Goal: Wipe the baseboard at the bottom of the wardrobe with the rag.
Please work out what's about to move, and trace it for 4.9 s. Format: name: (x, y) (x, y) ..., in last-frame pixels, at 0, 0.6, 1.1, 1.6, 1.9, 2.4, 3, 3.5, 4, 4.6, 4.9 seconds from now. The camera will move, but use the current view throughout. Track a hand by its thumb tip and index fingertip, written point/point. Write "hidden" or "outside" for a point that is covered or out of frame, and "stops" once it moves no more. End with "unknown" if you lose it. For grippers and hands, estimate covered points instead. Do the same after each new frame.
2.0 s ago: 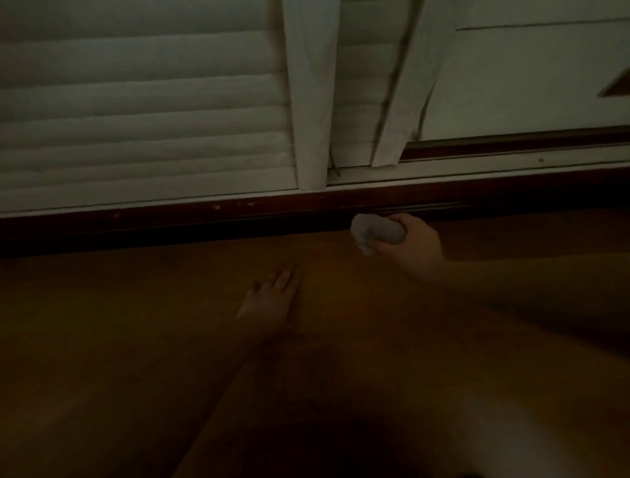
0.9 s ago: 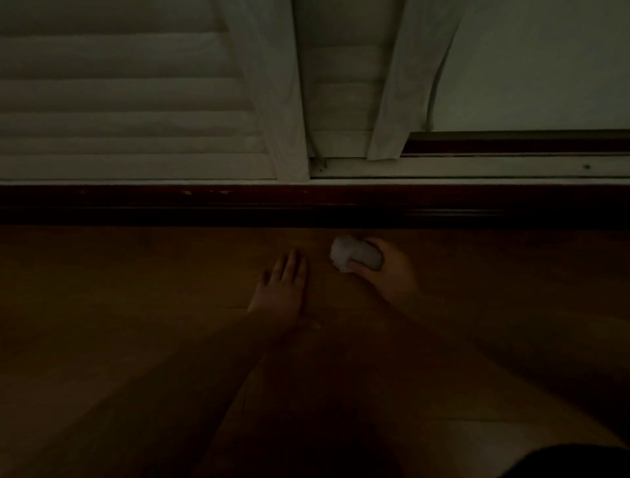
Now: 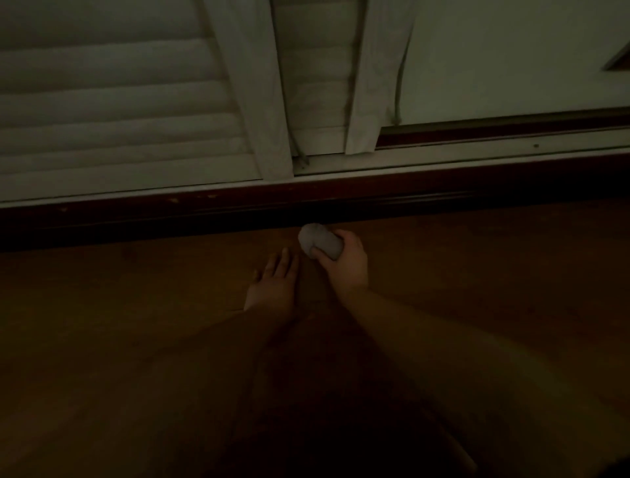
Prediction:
gray rag: (319, 240) (407, 219) (388, 228) (326, 219) (416, 214) (395, 217) (331, 205) (444, 195) (540, 197) (536, 207) (485, 211)
left hand: (310, 304)/(296, 252) (319, 310)/(300, 253) (317, 311)/(297, 252) (301, 305)/(288, 256) (325, 300)/(315, 251) (323, 295)/(315, 249) (310, 302)/(300, 251) (333, 292)/(334, 248) (392, 262)/(393, 219) (392, 313)/(390, 252) (393, 313)/(391, 252)
right hand: (313, 252)/(332, 236) (408, 225)/(424, 211) (383, 237)/(406, 226) (323, 224)/(342, 211) (414, 218)/(434, 209) (392, 227)/(411, 214) (329, 210)/(348, 197) (443, 201)/(464, 187) (536, 209)/(554, 191) (534, 215)/(559, 207) (474, 223)/(497, 207)

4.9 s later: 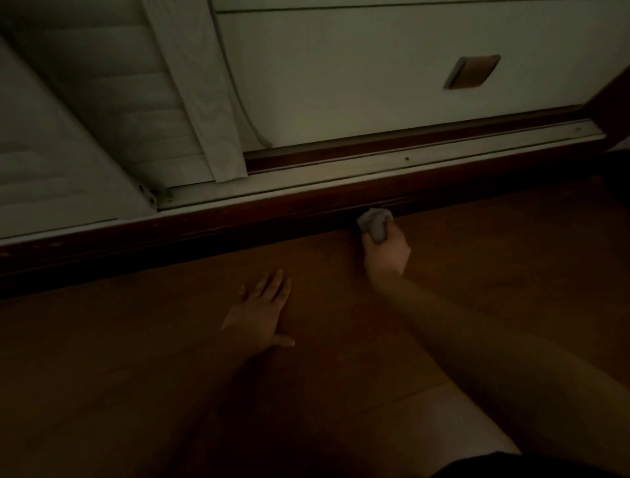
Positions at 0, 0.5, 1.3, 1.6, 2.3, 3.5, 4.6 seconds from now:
gray rag: (375, 223) (325, 240) (365, 213) (294, 240) (429, 190) (423, 229) (478, 201)
left hand: (295, 341)/(289, 276) (296, 341)/(289, 276) (295, 340)/(291, 276) (295, 340)/(290, 276) (295, 341)/(291, 276) (303, 317)/(303, 268) (414, 182)/(429, 154)
right hand: (366, 236)/(386, 218) (322, 252)/(334, 229) (356, 222)/(374, 207) (290, 250)/(303, 227) (419, 198)/(437, 186) (419, 235)/(434, 217) (469, 203)/(485, 200)

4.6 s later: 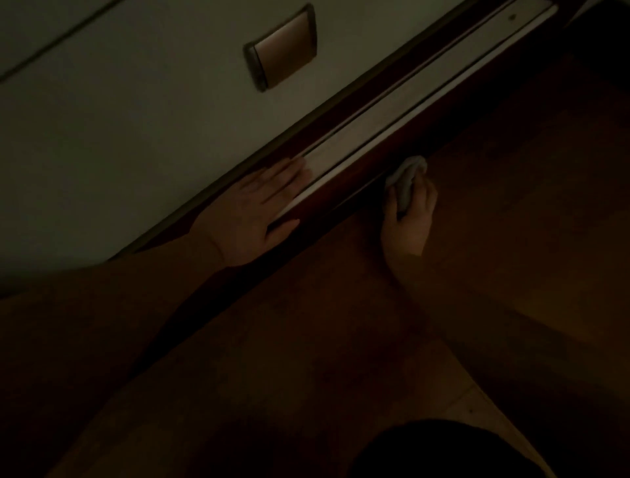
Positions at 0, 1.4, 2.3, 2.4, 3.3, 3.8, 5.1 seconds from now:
gray rag: (406, 180) (389, 223) (342, 229) (319, 248) (414, 179) (326, 236) (380, 182)
left hand: (297, 219)/(304, 170) (328, 197)/(345, 149) (327, 185)/(346, 146) (326, 183)/(345, 144) (324, 184)/(345, 147) stops
right hand: (393, 190)/(415, 173) (376, 240)/(402, 217) (327, 241)/(349, 220) (302, 260)/(324, 240) (402, 184)/(431, 170) (310, 252)/(329, 229) (359, 201)/(380, 177)

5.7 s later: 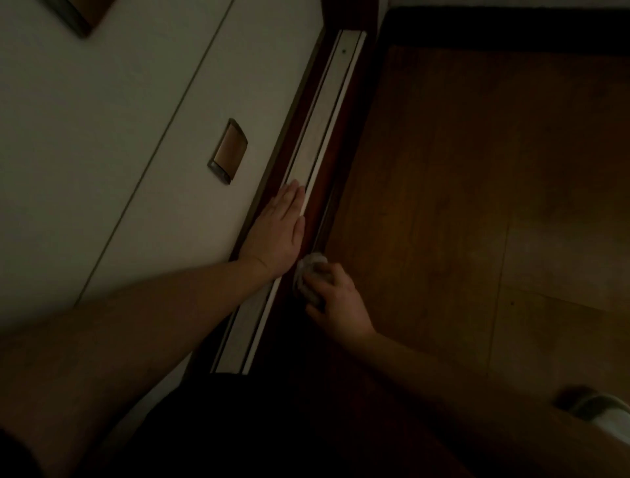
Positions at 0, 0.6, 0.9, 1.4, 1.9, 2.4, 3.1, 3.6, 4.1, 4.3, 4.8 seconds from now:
gray rag: (310, 276) (374, 267) (425, 213) (409, 137) (443, 104) (423, 88) (396, 43) (391, 62) (369, 128) (357, 163) (382, 137)
left hand: (301, 215)/(299, 185) (331, 159)/(322, 131) (344, 117)/(330, 91) (336, 119)/(331, 94) (336, 119)/(332, 95) (347, 81)/(344, 53) (351, 83)/(349, 62) (351, 79)/(349, 61) (348, 84)/(347, 59) stops
right hand: (307, 306)/(302, 272) (377, 287)/(372, 257) (423, 229)/(426, 201) (408, 149)/(413, 129) (437, 116)/(453, 94) (417, 97)/(434, 82) (392, 50)/(400, 39) (392, 64)/(392, 59) (368, 132)/(368, 120) (354, 166)/(357, 157) (382, 141)/(383, 131)

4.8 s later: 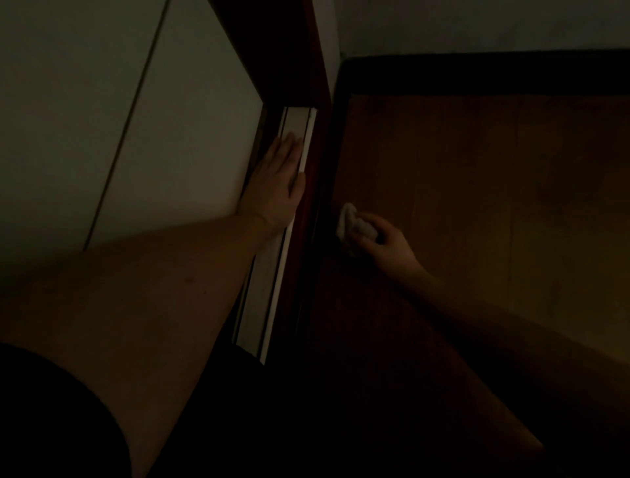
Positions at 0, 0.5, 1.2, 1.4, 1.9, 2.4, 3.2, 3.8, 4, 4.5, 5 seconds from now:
gray rag: (353, 227) (361, 103) (342, 167) (332, 226) (370, 142) (347, 72) (313, 268) (375, 257) (423, 220) (388, 130) (358, 88)
left hand: (301, 171)/(296, 139) (303, 174)/(298, 141) (302, 175)/(297, 143) (302, 174)/(297, 142) (300, 173)/(296, 140) (302, 175)/(300, 142) (300, 171)/(296, 138) (305, 165)/(296, 133) (328, 159)/(309, 128) (324, 163)/(303, 127) (329, 168)/(304, 133)
right hand: (354, 235)/(354, 217) (359, 115)/(367, 94) (340, 183)/(342, 163) (332, 246)/(333, 223) (370, 161)/(378, 137) (345, 84)/(346, 66) (307, 292)/(313, 261) (372, 263)/(376, 256) (410, 229)/(428, 212) (383, 145)/(394, 121) (356, 98)/(361, 84)

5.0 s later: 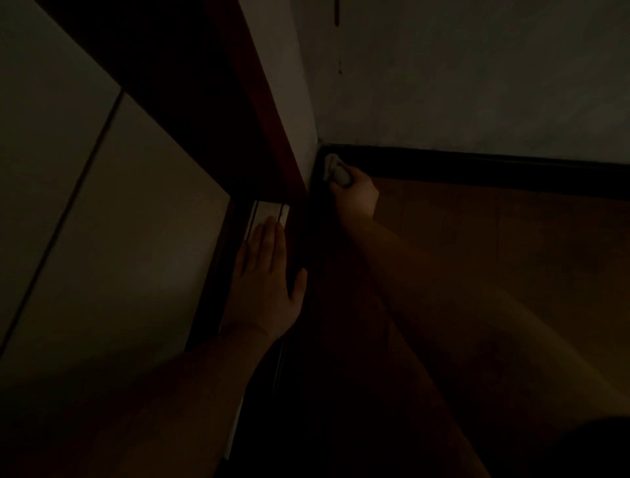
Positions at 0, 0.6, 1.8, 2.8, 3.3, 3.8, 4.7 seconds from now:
gray rag: (336, 171) (497, 181) (396, 166) (332, 137) (469, 156) (568, 186) outside
left hand: (301, 269)/(276, 227) (303, 268)/(275, 225) (301, 267)/(277, 225) (298, 264)/(276, 223) (301, 266)/(276, 224) (300, 267)/(272, 224) (305, 278)/(280, 214)
right hand: (333, 182)/(340, 165) (489, 192)/(508, 189) (394, 172)/(401, 168) (328, 142)/(343, 145) (466, 161)/(482, 164) (560, 197)/(578, 186) outside

